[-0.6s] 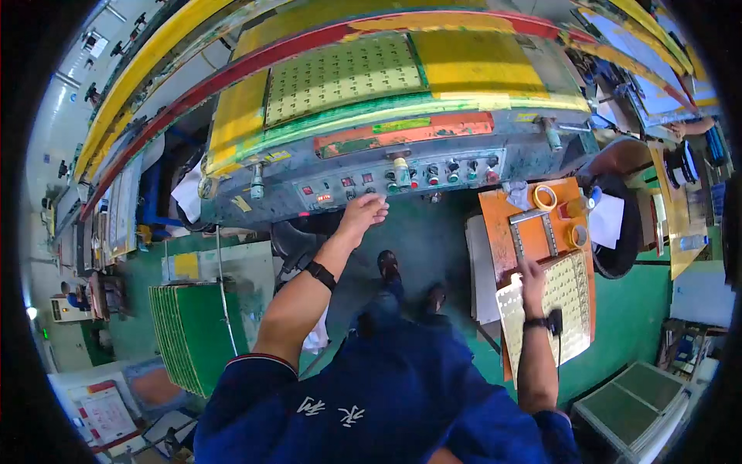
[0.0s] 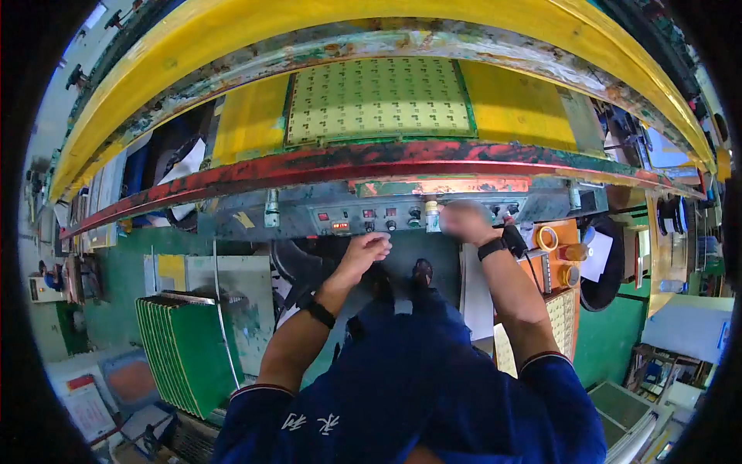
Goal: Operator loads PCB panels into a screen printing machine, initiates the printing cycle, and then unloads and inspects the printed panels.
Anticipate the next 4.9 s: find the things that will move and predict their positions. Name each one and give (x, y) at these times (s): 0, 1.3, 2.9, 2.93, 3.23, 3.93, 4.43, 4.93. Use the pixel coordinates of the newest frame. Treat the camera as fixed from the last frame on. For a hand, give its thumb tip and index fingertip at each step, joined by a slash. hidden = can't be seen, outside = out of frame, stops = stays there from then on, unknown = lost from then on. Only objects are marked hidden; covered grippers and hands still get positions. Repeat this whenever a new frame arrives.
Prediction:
left hand: (386, 240)/(391, 237) (416, 227)/(412, 218) (423, 209)/(422, 207) (424, 209)/(423, 206) (418, 210)/(415, 203) (424, 200)/(420, 199) (426, 206)/(419, 206) (448, 205)/(441, 203)
right hand: (440, 207)/(441, 208) (452, 202)/(443, 192) (448, 213)/(445, 208) (447, 212)/(445, 209) (445, 211)/(444, 207) (442, 211)/(442, 205) (442, 212)/(443, 205) (445, 219)/(446, 214)

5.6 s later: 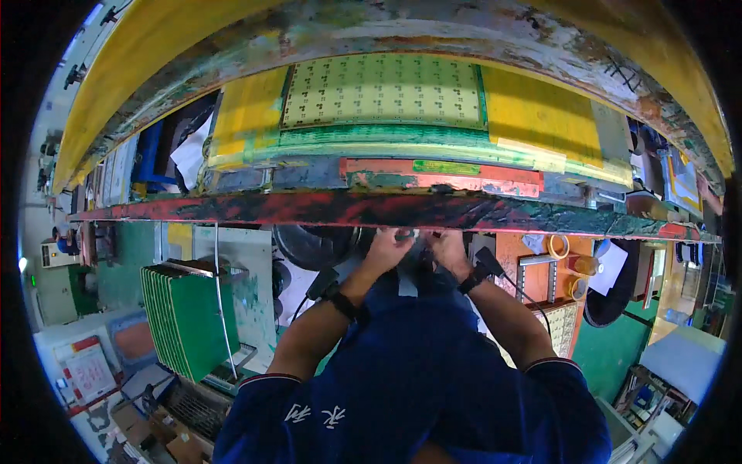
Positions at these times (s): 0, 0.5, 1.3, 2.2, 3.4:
strip of pale masking tape: (406, 234) (400, 230) (371, 254) (374, 257) hidden
left hand: (410, 235)/(410, 226) (393, 234)/(393, 228) (365, 256)/(366, 254) (368, 258)/(369, 256) (269, 236)/(268, 230)
right hand: (428, 235)/(425, 227) (441, 229)/(422, 235) (434, 223)/(428, 223) (420, 233)/(426, 230) (385, 286)/(370, 267)

